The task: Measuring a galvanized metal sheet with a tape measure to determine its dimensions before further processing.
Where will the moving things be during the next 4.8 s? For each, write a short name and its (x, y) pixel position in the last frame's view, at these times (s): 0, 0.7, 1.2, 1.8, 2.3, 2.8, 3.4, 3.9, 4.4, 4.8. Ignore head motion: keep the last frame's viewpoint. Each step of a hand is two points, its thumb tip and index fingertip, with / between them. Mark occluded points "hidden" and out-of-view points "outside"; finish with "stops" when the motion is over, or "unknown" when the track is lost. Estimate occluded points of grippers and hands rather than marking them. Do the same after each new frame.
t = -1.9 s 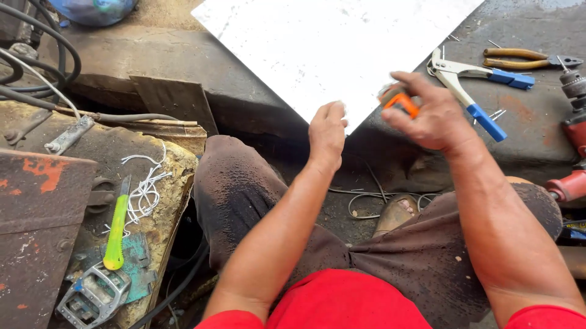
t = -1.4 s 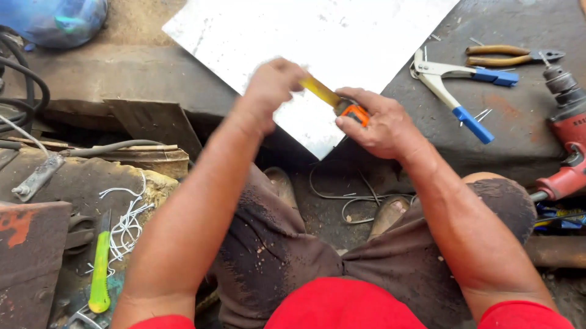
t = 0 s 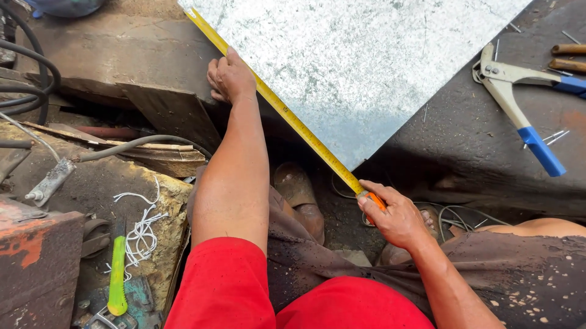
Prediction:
orange tape measure: (371, 202) (371, 204) (389, 213) (395, 219) (381, 205) (381, 203) (390, 209) (392, 220) (374, 202) (366, 194)
left hand: (228, 50)/(237, 59) (234, 54)/(224, 50) (237, 54)/(226, 51) (241, 58)/(229, 52) (239, 58)/(230, 52) (238, 58)/(229, 52) (247, 58)/(237, 53) (253, 67)/(237, 57) (255, 74)/(238, 64) (256, 78)/(238, 66)
right hand: (363, 201)/(361, 183) (365, 194)/(357, 184) (381, 204)/(373, 194) (386, 212)/(379, 199) (374, 197)/(367, 187) (372, 195)/(365, 186) (381, 201)/(376, 191) (386, 215)/(379, 204) (366, 197)/(358, 185) (359, 185)/(350, 174)

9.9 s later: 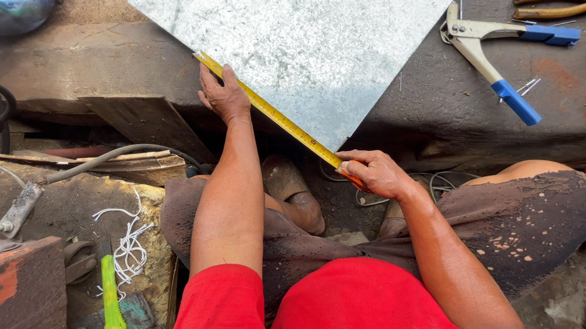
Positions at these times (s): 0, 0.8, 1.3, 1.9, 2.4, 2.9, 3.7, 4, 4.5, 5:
left hand: (224, 68)/(202, 63) (222, 67)/(198, 62) (221, 67)/(198, 64) (222, 68)/(199, 64) (223, 68)/(201, 64) (223, 69)/(201, 64) (223, 69)/(201, 64) (223, 68)/(200, 64) (224, 67)/(201, 63) (179, 20)/(176, 37)

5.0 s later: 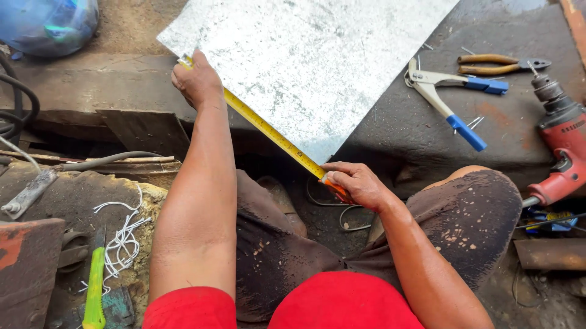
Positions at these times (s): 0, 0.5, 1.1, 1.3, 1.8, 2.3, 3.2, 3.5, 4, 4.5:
orange tape measure: (335, 186) (438, 107) (439, 102) (448, 99) (478, 94) (487, 94) (500, 97) (495, 97) (492, 97) (489, 97)
left hand: (197, 52)/(192, 66) (241, 73)/(230, 75) (243, 97)/(235, 95) (238, 96)/(235, 98) (237, 103)/(234, 106) (237, 103)/(234, 105) (233, 107)/(231, 108) stops
right hand: (331, 179)/(320, 171) (435, 81)/(436, 70) (450, 74)/(446, 66) (463, 73)/(456, 67) (505, 71)/(493, 75) (516, 67)/(501, 81) (529, 70)/(517, 82) (520, 71)/(508, 84) (517, 67)/(506, 81) (514, 65)/(503, 78)

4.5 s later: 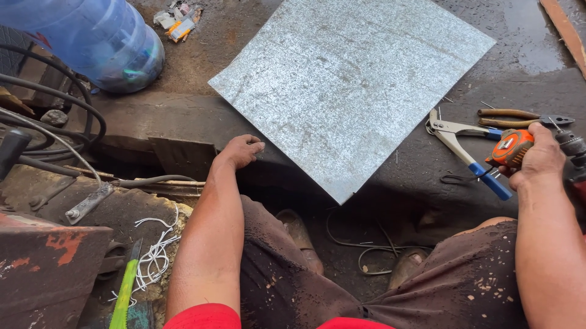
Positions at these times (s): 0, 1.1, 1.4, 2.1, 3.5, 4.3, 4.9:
right hand: (534, 121)/(525, 133) (535, 123)/(528, 135) (533, 123)/(528, 135) (527, 121)/(523, 134) (523, 121)/(519, 134) stops

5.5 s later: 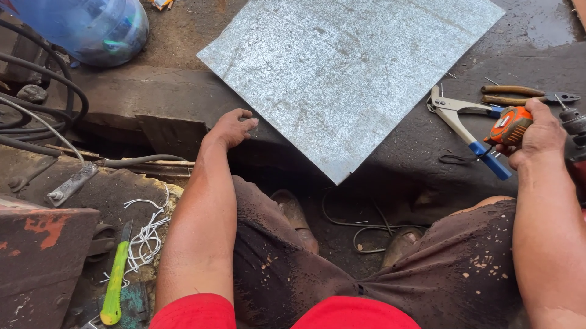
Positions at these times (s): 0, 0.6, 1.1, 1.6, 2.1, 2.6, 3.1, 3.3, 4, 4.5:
left hand: (255, 120)/(253, 117) (255, 120)/(253, 116) (255, 120)/(253, 117) (256, 120)/(252, 115) (255, 120)/(251, 114) (255, 120)/(251, 113) (243, 101)/(237, 95) (216, 110)/(215, 104) (278, 263)/(278, 251) (257, 275)/(256, 260)
right hand: (530, 98)/(524, 111) (530, 98)/(526, 111) (530, 99)/(523, 110) (529, 98)/(522, 112) (529, 99)/(522, 112) (528, 99)/(523, 111) (529, 99)/(524, 112) (525, 96)/(519, 110) (517, 96)/(513, 111) (516, 99)/(515, 113)

